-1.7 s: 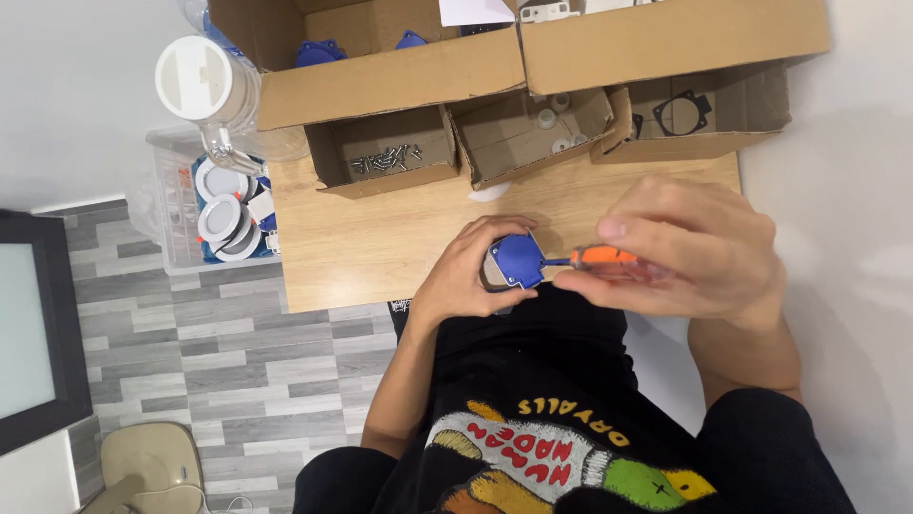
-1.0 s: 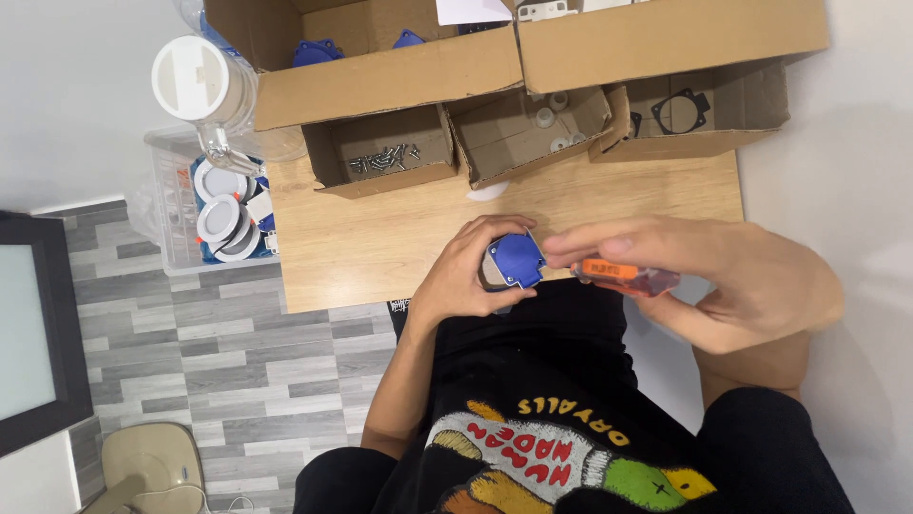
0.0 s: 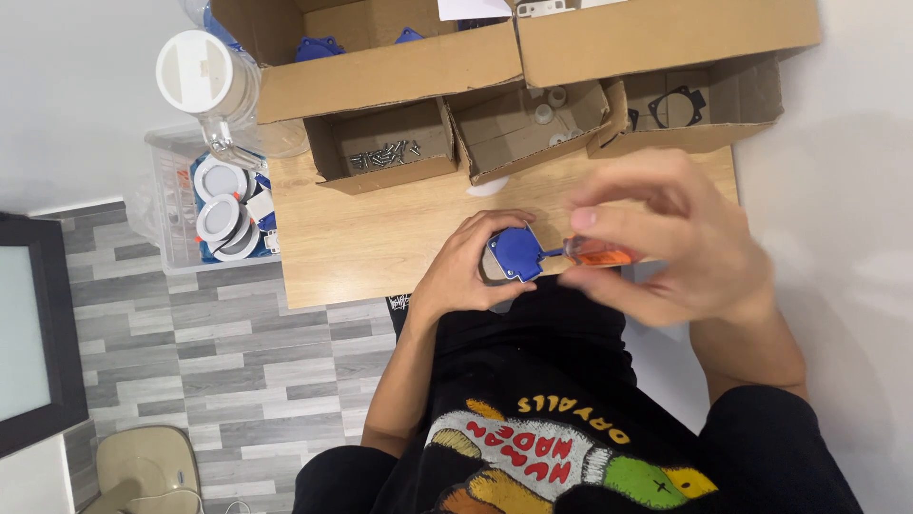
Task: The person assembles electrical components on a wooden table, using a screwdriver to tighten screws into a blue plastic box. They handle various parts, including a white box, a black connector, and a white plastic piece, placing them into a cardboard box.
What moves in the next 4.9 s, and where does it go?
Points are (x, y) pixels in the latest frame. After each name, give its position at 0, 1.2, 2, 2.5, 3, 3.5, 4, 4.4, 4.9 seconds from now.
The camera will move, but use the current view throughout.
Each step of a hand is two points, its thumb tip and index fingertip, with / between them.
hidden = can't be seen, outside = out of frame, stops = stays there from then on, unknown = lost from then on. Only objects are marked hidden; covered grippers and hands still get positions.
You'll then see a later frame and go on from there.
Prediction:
orange-handled screwdriver: (582, 251) (574, 273) (673, 200) (614, 186) (544, 196) (531, 188) stops
assembled white socket box with blue lid: (515, 256) (513, 256) (515, 258) (518, 239) (509, 235) (515, 225) (526, 227) stops
left hand: (539, 289)/(526, 227) (534, 291)/(524, 227) (538, 287)/(524, 231) (520, 272)/(495, 212) (517, 263)/(501, 203) (508, 252)/(519, 219) (508, 244)/(508, 195) (527, 253)/(507, 192) (529, 257)/(513, 196)
right hand: (569, 268)/(579, 225) (584, 260)/(580, 232) (721, 175)/(802, 111) (675, 172)/(708, 153) (586, 206)/(608, 177) (577, 192)/(588, 172) (549, 244)/(542, 192) (533, 258)/(537, 198) (545, 246)/(544, 183)

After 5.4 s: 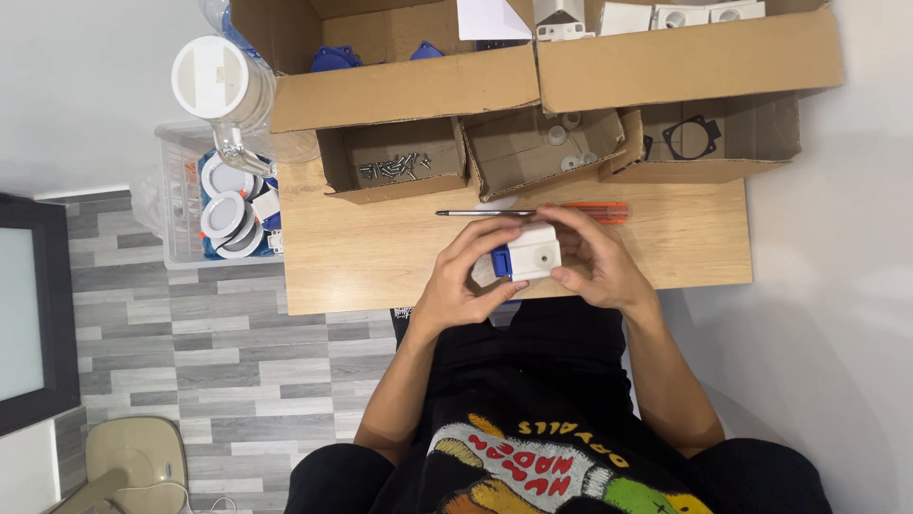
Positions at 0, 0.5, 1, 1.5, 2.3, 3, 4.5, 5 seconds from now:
assembled white socket box with blue lid: (526, 254) (522, 253) (526, 256) (535, 254) (524, 255) (521, 254) (510, 263) (333, 271)
left hand: (528, 281)/(521, 227) (526, 290)/(507, 219) (528, 287)/(517, 222) (533, 290)/(524, 226) (529, 284)/(509, 211) (534, 303)/(510, 214) (511, 280)/(505, 230) (350, 295)/(319, 236)
right hand: (546, 272)/(539, 213) (546, 292)/(544, 210) (545, 285)/(542, 237) (545, 286)/(543, 223) (539, 287)/(539, 225) (543, 288)/(542, 222) (535, 282)/(531, 231) (537, 272)/(521, 247)

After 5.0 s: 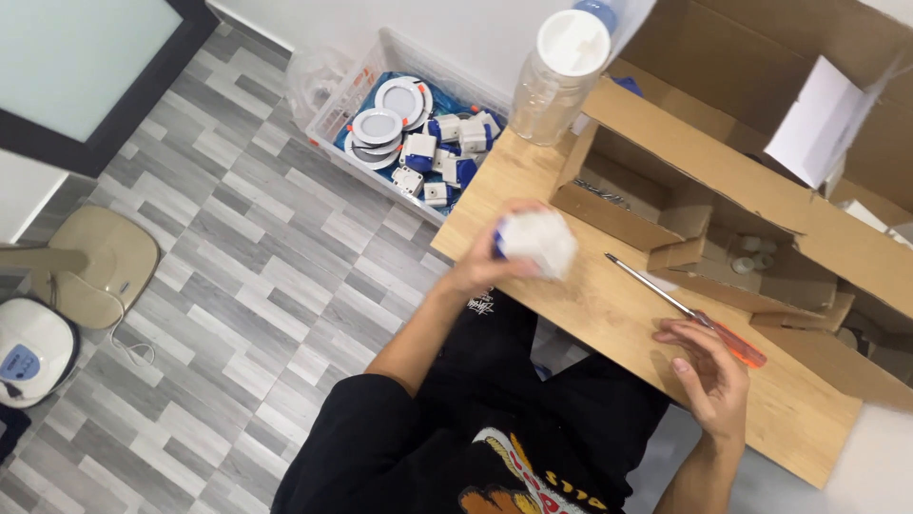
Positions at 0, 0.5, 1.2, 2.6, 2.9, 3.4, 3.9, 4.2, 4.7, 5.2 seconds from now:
assembled white socket box with blue lid: (534, 243) (411, 151) hidden hidden hidden hidden hidden hidden hidden hidden
blue socket cover with black connector: hidden hidden hidden hidden hidden (806, 81) (657, 329) (668, 361) (666, 342) (668, 343)
left hand: (535, 271)/(542, 210) (420, 152)/(405, 147) (474, 84)/(474, 72) (731, 137)/(697, 129) (696, 149)/(677, 132) (767, 117)/(806, 57) (655, 347)/(678, 317) (654, 348)/(680, 349) (669, 364)/(673, 333) (674, 372)/(671, 329)
right hand: (676, 358)/(674, 330) (668, 345)/(666, 320) (662, 347)/(665, 327) (679, 359)/(680, 338) (682, 359)/(678, 339) (681, 355)/(680, 338) (907, 344)/(887, 339) (876, 324)/(872, 320) (814, 311)/(832, 331) (795, 331)/(809, 334)

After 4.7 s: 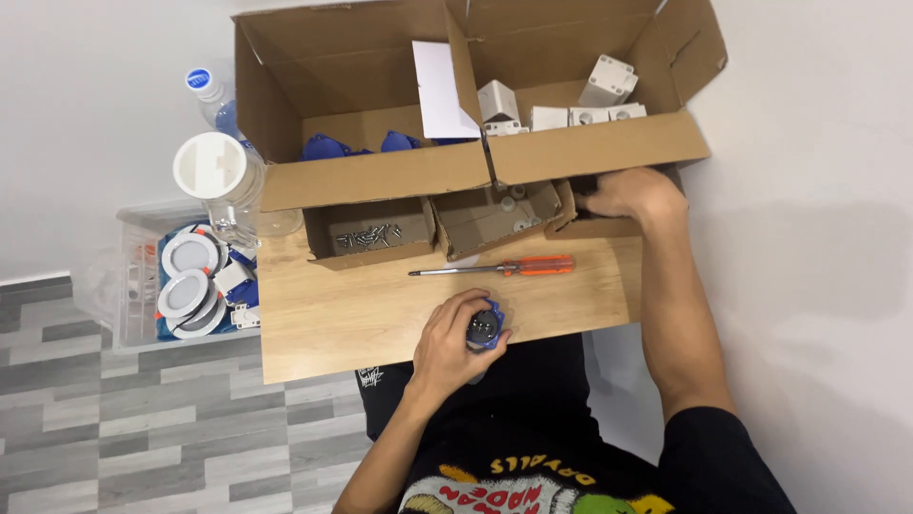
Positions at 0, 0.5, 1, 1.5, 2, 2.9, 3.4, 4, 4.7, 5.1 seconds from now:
black rubber gasket: hidden hidden hidden (607, 223) (543, 301) (493, 325) (488, 319) stops
left hand: (507, 333)/(489, 310) (517, 334)/(488, 306) (520, 338)/(487, 307) (510, 352)/(484, 306) (493, 348)/(471, 297) (488, 336)/(493, 341) (479, 330)/(484, 332) stops
right hand: (580, 203)/(610, 201) (588, 220)/(602, 211) (585, 214)/(587, 206) (633, 225)/(632, 225) (562, 294)/(563, 283) (514, 333)/(516, 320) (504, 323)/(505, 321) (503, 323)/(503, 324) stops

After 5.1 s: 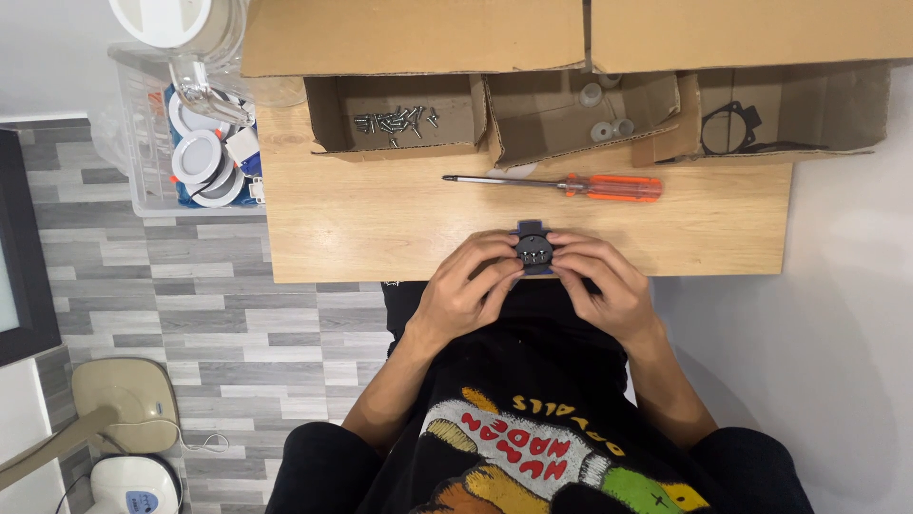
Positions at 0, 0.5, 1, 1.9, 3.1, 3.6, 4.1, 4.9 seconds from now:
blue socket cover with black connector: (534, 250) (533, 248) (534, 252) (532, 256) (531, 262) (528, 259) (517, 271) (488, 292)
black rubber gasket: (534, 253) (533, 252) (534, 255) (531, 258) (530, 256) (528, 253) (517, 264) (490, 281)
white plastic housing box: outside outside outside outside outside outside outside (589, 255)
left hand: (523, 265)/(527, 263) (518, 266)/(522, 269) (510, 271)/(522, 277) (536, 277)/(518, 249) (538, 282)/(517, 245) (536, 280)/(518, 239) (524, 289)/(508, 245) (513, 309)/(468, 246)
right hand: (547, 259)/(546, 257) (554, 263)/(546, 264) (555, 269)/(543, 272) (550, 277)/(548, 277) outside outside outside (564, 292)/(590, 210)

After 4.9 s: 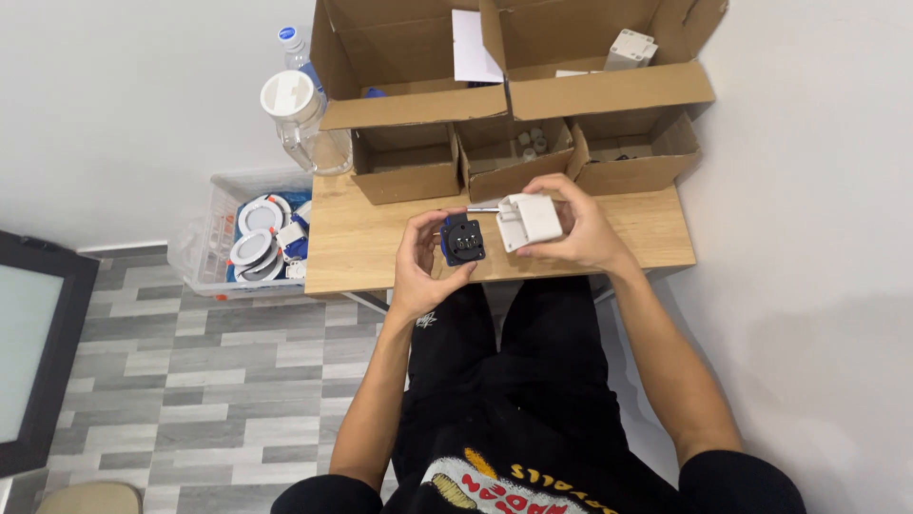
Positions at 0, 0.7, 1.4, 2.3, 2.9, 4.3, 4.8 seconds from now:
blue socket cover with black connector: (461, 240) (463, 245) (498, 233) (493, 208) (494, 214) (499, 232) (503, 235)
white plastic housing box: (529, 221) (509, 242) (505, 250) (503, 245) (504, 248) stops
small white plastic cable gland: hidden hidden hidden hidden hidden (542, 143) (544, 231)
left hand: (482, 266)/(447, 213) (487, 281)/(451, 225) (510, 268)/(504, 227) (514, 247)/(511, 224) (513, 251)/(511, 231) (549, 184)/(547, 148) (516, 233)/(544, 214)
right hand: (519, 257)/(525, 191) (501, 273)/(502, 218) (504, 276)/(502, 223) (499, 274)/(500, 227) (499, 270)/(499, 225) (498, 281)/(498, 217) (546, 249)/(555, 230)

